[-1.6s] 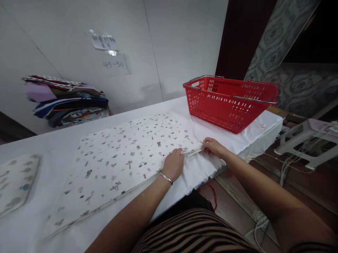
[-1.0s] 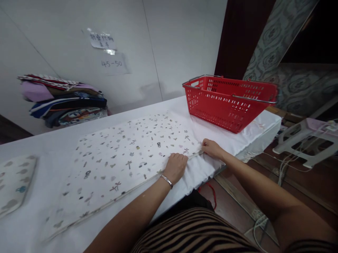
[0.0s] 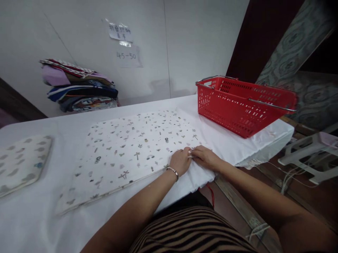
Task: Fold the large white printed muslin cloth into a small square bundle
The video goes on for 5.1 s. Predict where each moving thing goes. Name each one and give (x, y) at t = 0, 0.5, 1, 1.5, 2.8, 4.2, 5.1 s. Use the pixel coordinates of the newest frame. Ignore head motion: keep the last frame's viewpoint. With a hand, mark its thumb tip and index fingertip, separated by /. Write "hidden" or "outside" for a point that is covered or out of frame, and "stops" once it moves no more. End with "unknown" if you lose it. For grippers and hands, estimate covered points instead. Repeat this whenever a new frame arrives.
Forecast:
left hand: (189, 158)/(190, 150) (171, 167)/(171, 164) (167, 164)/(171, 161) (171, 163)/(176, 162) (185, 160)/(186, 161) (168, 164)/(173, 163) (168, 169)/(169, 168)
right hand: (194, 158)/(190, 156) (195, 157)/(191, 156) (195, 158)/(191, 157) (197, 158)/(195, 158) (196, 158)/(192, 157) (199, 157)/(192, 157) (184, 163)/(177, 163)

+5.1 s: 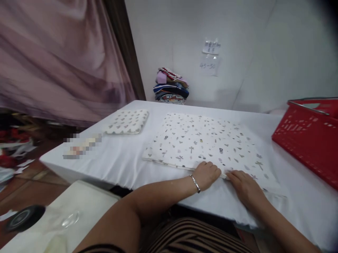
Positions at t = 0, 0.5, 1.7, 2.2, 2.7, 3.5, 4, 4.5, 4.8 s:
large white printed muslin cloth: (199, 138) (199, 139) (192, 134) (192, 134) (195, 135) (195, 135) (194, 135) (195, 139) (196, 139)
left hand: (217, 175)/(217, 174) (212, 172)/(213, 171) (136, 156)/(144, 149) (143, 156)/(148, 155) (144, 158)/(147, 158) (143, 158)/(146, 157) (144, 159)/(145, 159) (141, 153)/(142, 152) (144, 153)/(145, 154)
right hand: (235, 181)/(226, 175) (223, 176)/(216, 172) unknown

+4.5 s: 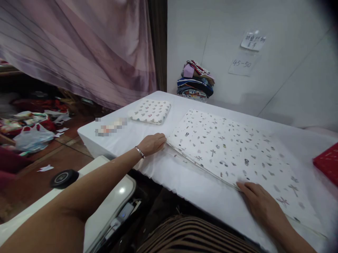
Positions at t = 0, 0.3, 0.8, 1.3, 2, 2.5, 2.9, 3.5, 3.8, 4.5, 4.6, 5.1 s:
left hand: (163, 144)/(164, 144) (166, 145)/(166, 146) (162, 150)/(164, 151) (164, 148)/(165, 148) (155, 147)/(156, 148) (158, 150)/(162, 147) (191, 159)/(190, 159) (191, 157)/(190, 159) (192, 165)/(191, 166) (193, 164)/(192, 164) (192, 165)/(191, 165) (193, 166)/(193, 167)
right hand: (251, 196)/(237, 185) (251, 196)/(238, 186) (250, 196)/(238, 185) (245, 191)/(236, 184) (240, 195)/(230, 189) (225, 179)/(218, 178) (216, 170)/(214, 171) (218, 169)/(214, 169) (214, 179)/(211, 179) (215, 178)/(211, 179) (216, 178)/(211, 178) (216, 179)/(212, 182)

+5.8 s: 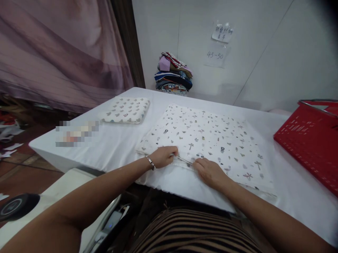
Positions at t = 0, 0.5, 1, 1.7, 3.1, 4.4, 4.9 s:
left hand: (171, 157)/(175, 157) (174, 160)/(177, 158) (174, 163)/(172, 164) (173, 161)/(174, 161) (173, 161)/(173, 162) (171, 166)/(174, 160) (172, 164)/(176, 162)
right hand: (198, 169)/(195, 169) (199, 168)/(196, 168) (197, 172)/(193, 171) (199, 171)/(193, 169) (199, 171)/(198, 174) (278, 188)/(274, 183) (264, 178)/(272, 186)

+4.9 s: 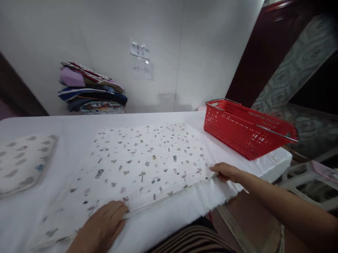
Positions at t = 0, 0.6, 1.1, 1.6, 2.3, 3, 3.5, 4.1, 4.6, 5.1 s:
large white printed muslin cloth: (150, 155) (151, 157) (150, 160) (144, 157) (140, 159) (127, 166) (130, 164) (140, 160) (143, 157) (144, 156)
left hand: (122, 220)/(128, 211) (124, 222)/(133, 220) (130, 221)/(131, 223) (125, 227)/(124, 227) outside outside outside (66, 192)/(63, 197) (78, 185)/(75, 189) (80, 178)/(75, 182)
right hand: (210, 168)/(216, 172) (216, 173)/(224, 176) (182, 193)/(173, 179) (155, 228)/(134, 221) outside/(54, 252) outside outside outside outside outside

